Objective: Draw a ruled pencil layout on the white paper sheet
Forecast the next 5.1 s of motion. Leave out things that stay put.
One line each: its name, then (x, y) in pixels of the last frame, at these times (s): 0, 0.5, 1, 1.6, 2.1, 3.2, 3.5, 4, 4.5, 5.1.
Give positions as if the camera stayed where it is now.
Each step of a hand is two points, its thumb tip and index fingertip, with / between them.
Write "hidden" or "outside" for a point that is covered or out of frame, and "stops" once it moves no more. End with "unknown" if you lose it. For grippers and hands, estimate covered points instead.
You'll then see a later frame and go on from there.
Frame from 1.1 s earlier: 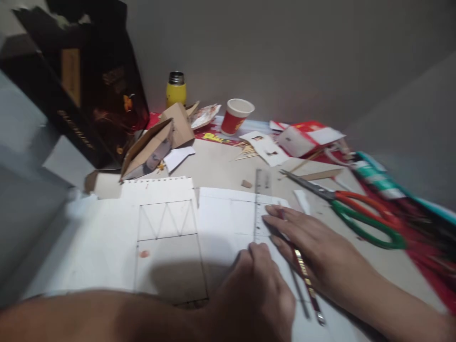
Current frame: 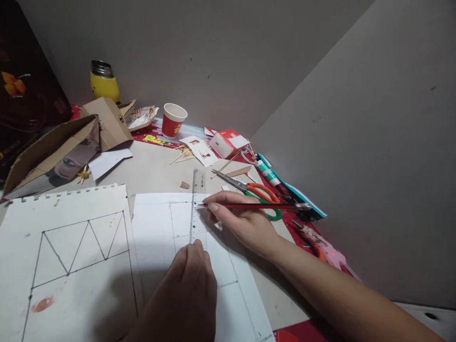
red pencil: (253, 205) (231, 196) (234, 199) (236, 195) (237, 197) (218, 188) (217, 190) (217, 189) (220, 188) (230, 178)
clear plastic ruler: (198, 218) (194, 218) (142, 230) (197, 218) stops
left hand: outside/(208, 256) (225, 299)/(207, 257) (208, 298)/(208, 260) (210, 288)/(209, 257) (227, 305)/(208, 256) outside/(208, 257) (238, 340)/(208, 257) outside/(210, 258) (233, 321)/(209, 258) (216, 298)/(209, 258)
right hand: (211, 202)/(206, 208) (200, 198)/(205, 207) (196, 196)/(199, 207) (199, 193)/(206, 206) (198, 197)/(204, 208) (190, 208)/(203, 214) (191, 207)/(202, 212) (193, 202)/(203, 210) (196, 202)/(205, 210) (205, 186)/(210, 194)

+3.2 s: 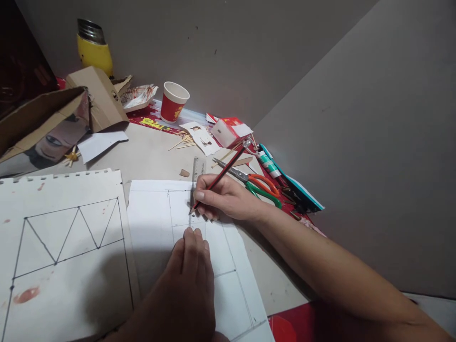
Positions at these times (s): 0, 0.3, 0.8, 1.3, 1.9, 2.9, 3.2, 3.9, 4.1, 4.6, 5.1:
red pencil: (221, 175) (219, 177) (219, 176) (223, 175) (234, 164) (218, 188) (219, 187) (217, 185) (217, 181) (219, 174) (222, 166)
left hand: (240, 330)/(205, 246) (233, 325)/(206, 247) (240, 333)/(208, 247) (229, 307)/(207, 247) (212, 286)/(207, 247) (231, 307)/(207, 245) (219, 286)/(207, 244) (229, 291)/(206, 246) (236, 301)/(206, 245) (237, 303)/(206, 246) (240, 306)/(205, 246)
right hand: (190, 196)/(202, 202) (191, 195)/(202, 201) (193, 190)/(203, 198) (197, 190)/(205, 199) (207, 173)/(210, 182) (187, 216)/(200, 220) (188, 217)/(200, 220) (185, 212)/(200, 217) (185, 209)/(200, 214) (187, 196)/(201, 203) (189, 185)/(199, 192)

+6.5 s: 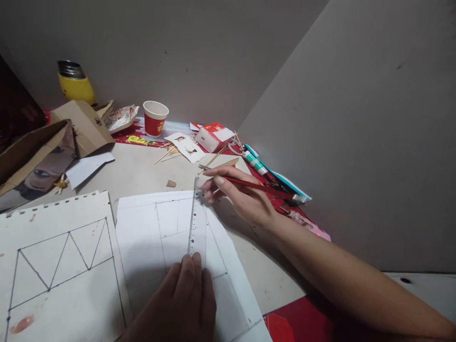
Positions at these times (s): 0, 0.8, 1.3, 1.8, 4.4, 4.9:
red pencil: (248, 184) (261, 224) (270, 252) (234, 286) (272, 286) (236, 285)
clear plastic ruler: (199, 230) (209, 242) (217, 209) (183, 239) (208, 243) (191, 247)
left hand: (226, 327)/(207, 274) (214, 314)/(213, 283) (207, 309)/(197, 276) (202, 310)/(195, 284) (204, 338)/(192, 335) (164, 211)/(147, 215)

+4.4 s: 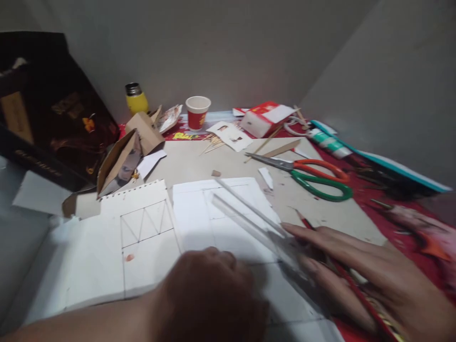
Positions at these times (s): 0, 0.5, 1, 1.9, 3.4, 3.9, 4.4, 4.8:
red pencil: (346, 276) (296, 270) (287, 273) (281, 273) (298, 267) (268, 229) stops
clear plastic ruler: (260, 226) (242, 227) (244, 226) (241, 230) (245, 237) (243, 243) stops
left hand: (259, 299)/(246, 294) (215, 193)/(200, 197) (207, 198)/(211, 195) (199, 207)/(215, 197) (202, 208)/(215, 198) (199, 209)/(221, 201) (217, 220)/(226, 201) (221, 223)/(228, 202)
right hand: (317, 255)/(288, 232) (287, 273)/(255, 240) (273, 265)/(248, 236) (269, 265)/(247, 232) (272, 254)/(253, 238) (247, 223)/(236, 196) stops

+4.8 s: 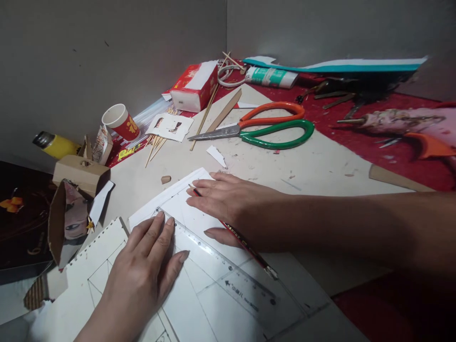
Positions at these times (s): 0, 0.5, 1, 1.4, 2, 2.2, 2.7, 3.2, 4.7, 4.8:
red pencil: (232, 231) (232, 231) (234, 232) (235, 233) (234, 232) (233, 232) (235, 230) (198, 181) (183, 190) (183, 190)
right hand: (207, 230)/(189, 206) (208, 229)/(190, 207) (208, 230)/(190, 206) (209, 229)/(190, 208) (207, 230)/(190, 208) (208, 230)/(191, 208) (207, 230)/(189, 205) (164, 205)/(158, 208) (164, 210)/(163, 213) (164, 210)/(164, 213)

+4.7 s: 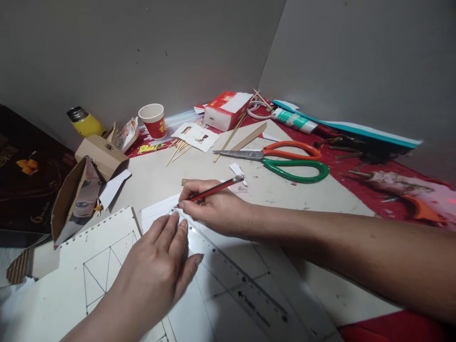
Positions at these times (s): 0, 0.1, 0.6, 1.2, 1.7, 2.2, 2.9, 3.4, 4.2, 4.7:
red pencil: (209, 192) (210, 192) (211, 190) (210, 192) (211, 191) (213, 192) (213, 192) (212, 195) (213, 198) (238, 167)
left hand: (197, 252)/(188, 224) (196, 252)/(188, 224) (198, 253)/(189, 224) (197, 251)/(189, 226) (197, 251)/(189, 228) (197, 251)/(190, 229) (197, 250)/(190, 231) (198, 251)/(190, 232) (198, 250)/(190, 229) (194, 256)/(187, 234)
right hand: (186, 206)/(186, 209) (186, 206)/(186, 209) (187, 206)/(188, 209) (186, 205)/(188, 210) (188, 206)/(191, 210) (191, 209)/(194, 213) (198, 216)/(200, 216) (204, 222)/(209, 225) (207, 226)/(212, 227) (212, 214)/(213, 216)

